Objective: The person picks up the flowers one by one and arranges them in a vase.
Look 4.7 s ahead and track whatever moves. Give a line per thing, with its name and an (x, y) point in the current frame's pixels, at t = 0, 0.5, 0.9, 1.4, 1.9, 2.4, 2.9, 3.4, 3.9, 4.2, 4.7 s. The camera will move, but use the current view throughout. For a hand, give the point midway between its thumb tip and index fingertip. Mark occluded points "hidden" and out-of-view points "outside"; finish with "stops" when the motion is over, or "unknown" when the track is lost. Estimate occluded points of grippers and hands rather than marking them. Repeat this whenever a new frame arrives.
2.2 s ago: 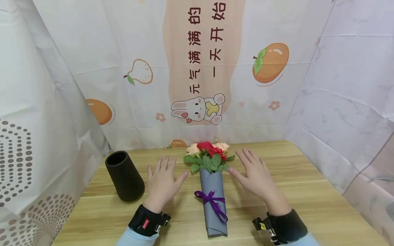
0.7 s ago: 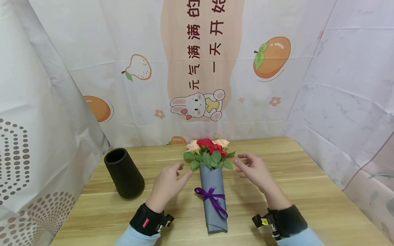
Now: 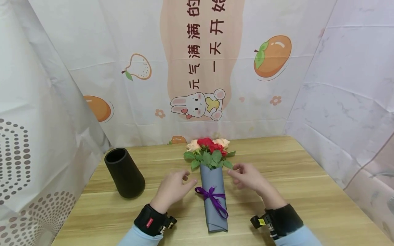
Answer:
rose bouquet in gray wrapping paper: (212, 179) (212, 179) (212, 179) (211, 179) (207, 182) (203, 184) stops
purple ribbon: (210, 195) (210, 195) (210, 195) (210, 195) (206, 197) (201, 201) stops
left hand: (197, 178) (202, 182) (205, 186) (209, 193) (205, 197) (199, 200) (199, 196) (194, 187) (196, 186) (198, 189) (201, 192)
right hand: (233, 172) (230, 177) (225, 179) (222, 184) (217, 187) (213, 190) (217, 182) (223, 176) (224, 188) (222, 197) (219, 206)

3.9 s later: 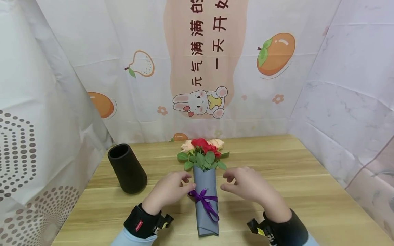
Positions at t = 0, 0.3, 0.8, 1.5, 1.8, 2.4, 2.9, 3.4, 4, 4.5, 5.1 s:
left hand: (198, 183) (200, 186) (203, 189) (206, 194) (206, 197) (208, 198) (202, 194) (205, 191) (205, 198) stops
right hand: (226, 185) (223, 193) (221, 203) (215, 210) (214, 208) (212, 201) (214, 197) (214, 196) (213, 202) (213, 198) (215, 198)

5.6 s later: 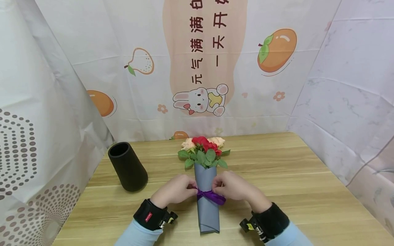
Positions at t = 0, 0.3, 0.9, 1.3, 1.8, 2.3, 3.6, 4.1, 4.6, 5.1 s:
right hand: (218, 194) (220, 193) (219, 190) (216, 199) (217, 200) (217, 197) (222, 191) (217, 203) (217, 203) (220, 198)

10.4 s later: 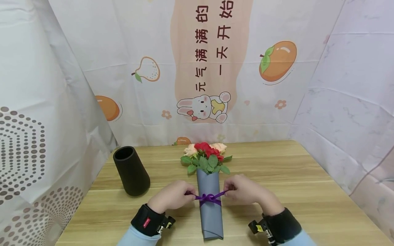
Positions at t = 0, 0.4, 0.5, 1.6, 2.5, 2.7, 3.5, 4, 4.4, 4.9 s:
left hand: (198, 200) (194, 199) (194, 198) (185, 193) (171, 190) (169, 190) (175, 179) (181, 172) (191, 179) (198, 194)
right hand: (230, 197) (232, 195) (233, 194) (246, 190) (253, 190) (253, 191) (251, 183) (249, 171) (243, 172) (232, 181)

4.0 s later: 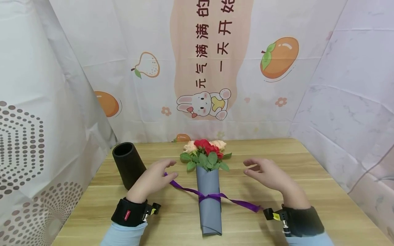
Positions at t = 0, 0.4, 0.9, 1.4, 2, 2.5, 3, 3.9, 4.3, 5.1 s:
left hand: (180, 169) (190, 176) (197, 191) (202, 199) (205, 202) (206, 205) (200, 200) (205, 200) (197, 194) (203, 188)
right hand: (248, 169) (242, 170) (231, 179) (223, 190) (217, 200) (217, 204) (223, 197) (217, 197) (225, 193) (224, 190)

